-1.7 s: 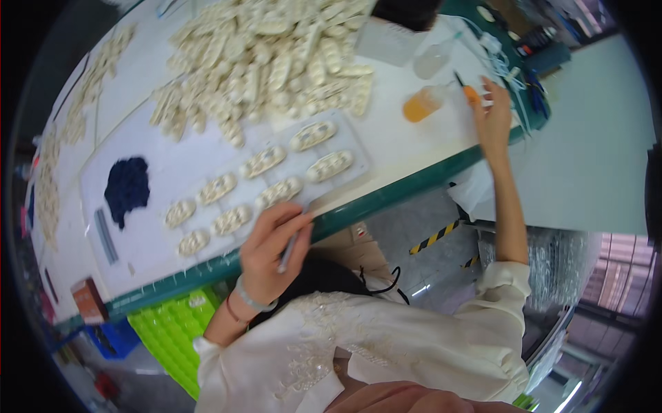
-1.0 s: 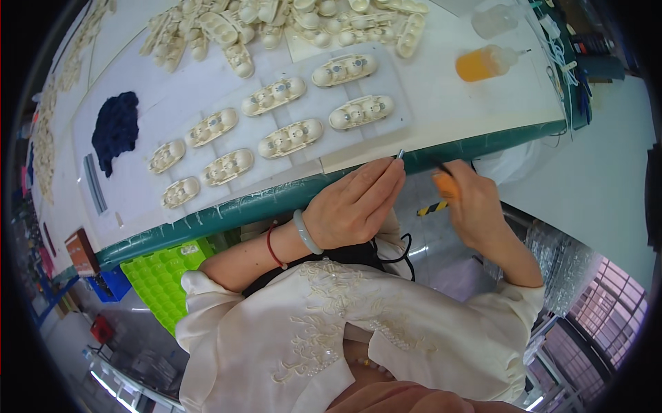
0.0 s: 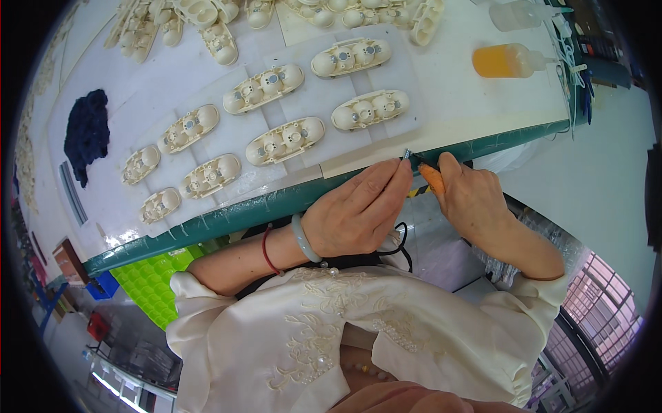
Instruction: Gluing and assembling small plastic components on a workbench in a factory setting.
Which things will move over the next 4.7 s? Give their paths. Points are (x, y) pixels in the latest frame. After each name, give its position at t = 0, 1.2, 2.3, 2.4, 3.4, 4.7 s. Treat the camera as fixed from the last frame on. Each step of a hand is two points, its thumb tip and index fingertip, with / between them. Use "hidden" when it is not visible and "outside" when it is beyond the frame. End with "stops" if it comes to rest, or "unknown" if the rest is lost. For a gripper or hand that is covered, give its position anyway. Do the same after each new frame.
silver rod of stacked magnets: (407, 155) (413, 157) (406, 160) (406, 161) (410, 26) (176, 33)
left hand: (385, 195)/(402, 175) (388, 193)/(403, 175) (382, 202)/(403, 177) (382, 202)/(401, 179) (400, 185)/(408, 185) (223, 83)/(226, 33)

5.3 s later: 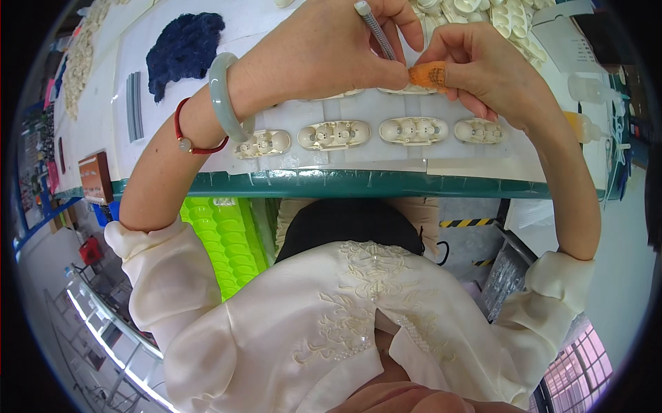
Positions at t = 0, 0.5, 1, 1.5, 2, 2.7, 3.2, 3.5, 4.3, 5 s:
silver rod of stacked magnets: (367, 35) (335, 30) (335, 51) (292, 56) (278, 71) (292, 63) (297, 60) (297, 62) (286, 46) (243, 59)
left hand: (403, 74)/(409, 48) (402, 69)/(402, 51) (289, 49)/(289, 18) (314, 79)/(310, 70) (309, 85)/(313, 75) (304, 86)/(310, 78) (305, 86)/(311, 78) (305, 87)/(311, 79) (295, 80)/(297, 71) (262, 94)/(258, 85)
right hand: (432, 74)/(429, 78) (410, 70)/(418, 74) (422, 72)/(422, 72) (421, 74)/(421, 69) (423, 73)/(418, 70) (419, 74)/(412, 70) (417, 74)/(416, 72) (423, 77)/(416, 73) (333, 75)/(337, 81) (347, 68)/(344, 69)

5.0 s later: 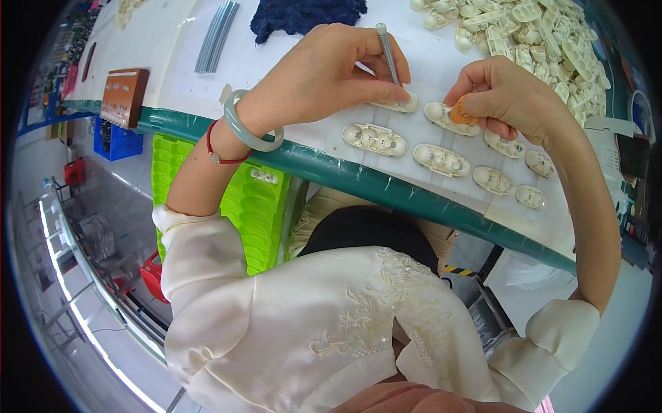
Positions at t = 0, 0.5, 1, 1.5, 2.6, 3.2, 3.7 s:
silver rod of stacked magnets: (389, 55) (390, 48) (389, 66) (386, 70) (356, 66) (354, 72) (289, 42)
left hand: (393, 95)/(390, 84) (396, 90)/(396, 76) (390, 94)/(395, 84) (386, 93)/(393, 86) (364, 91)/(369, 83) (362, 94)/(368, 86) (333, 66)/(331, 53)
right hand: (465, 110)/(457, 108) (465, 113)/(458, 111) (467, 117)/(458, 112) (415, 95)/(407, 98) (416, 94)/(414, 94) (403, 85)/(395, 87) (394, 81)/(385, 84)

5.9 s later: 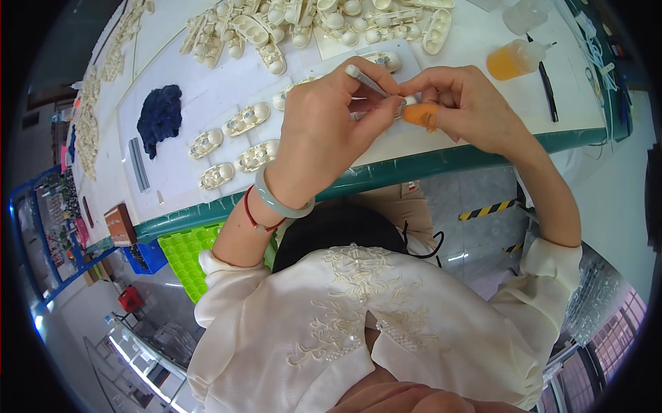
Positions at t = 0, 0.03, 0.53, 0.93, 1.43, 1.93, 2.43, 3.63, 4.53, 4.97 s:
silver rod of stacked magnets: (370, 84) (371, 84) (295, 51) (330, 81) (347, 83) (344, 94) (284, 110) (296, 119) (216, 109) (276, 109)
left hand: (395, 102)/(385, 87) (394, 103)/(385, 88) (350, 75)/(341, 57) (358, 104)/(351, 86) (370, 108)/(364, 95) (365, 112)/(364, 100) (315, 122)/(308, 105) (322, 128)/(315, 117) (262, 113)/(251, 98) (291, 133)/(285, 116)
right hand: (413, 115)/(401, 101) (413, 114)/(401, 101) (404, 99)/(405, 101) (404, 96)/(405, 94) (405, 97)/(404, 96) (379, 98)/(378, 91) (392, 100)/(381, 98) (398, 100)/(383, 96) (334, 120)/(338, 118) (340, 112)/(344, 118)

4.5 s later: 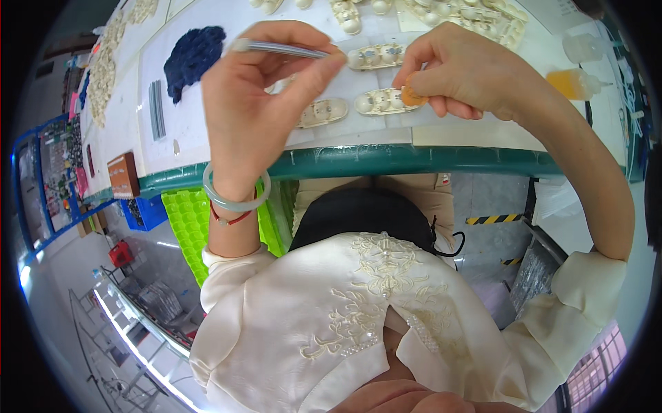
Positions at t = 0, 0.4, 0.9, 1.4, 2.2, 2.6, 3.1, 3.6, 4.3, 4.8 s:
silver rod of stacked magnets: (287, 50) (348, 68) (364, 68) (358, 81) (297, 89) (308, 92) (273, 100) (288, 107) (236, 120) (243, 117)
left hand: (341, 67)/(331, 47) (360, 97)/(357, 78) (374, 98)/(368, 84) (378, 102)/(372, 84) (319, 107)/(314, 98) (321, 109)/(318, 99) (290, 113)/(285, 98) (306, 115)/(299, 107) (257, 125)/(250, 112) (264, 126)/(254, 116)
right hand: (411, 94)/(408, 94) (417, 89)/(416, 96) (416, 94)/(417, 97) (401, 92)/(394, 92) (400, 93)/(393, 91) (345, 102)/(347, 100) (342, 102)/(352, 104) (332, 102)/(333, 103) (323, 106)/(331, 106) (284, 115)/(287, 108)

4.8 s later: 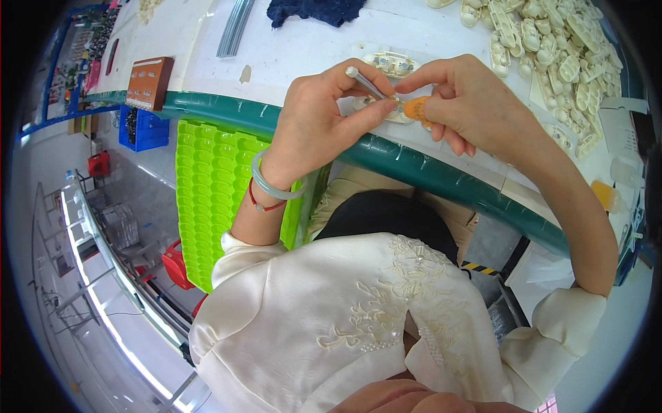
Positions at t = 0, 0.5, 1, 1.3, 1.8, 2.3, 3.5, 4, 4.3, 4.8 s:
silver rod of stacked magnets: (368, 85) (309, 65) (348, 83) (347, 88) (349, 93) (295, 52) hidden hidden (318, 9) (318, 9)
left hand: (387, 106)/(383, 91) (357, 89)/(349, 70) (368, 99)/(363, 87) (366, 102)/(363, 90) (366, 102)/(364, 92) (330, 54)/(319, 41) (345, 14)/outside (349, 22)/(343, 3) (417, 142)/(437, 127) (397, 131)/(418, 122)
right hand: (422, 109)/(410, 100) (400, 105)/(401, 108) (407, 104)/(404, 103) (388, 92)/(382, 94) (385, 92)/(383, 99) (379, 94)/(380, 98) (479, 163)/(462, 132) (478, 161)/(466, 133) (473, 162)/(463, 137) (545, 209)/(560, 213)

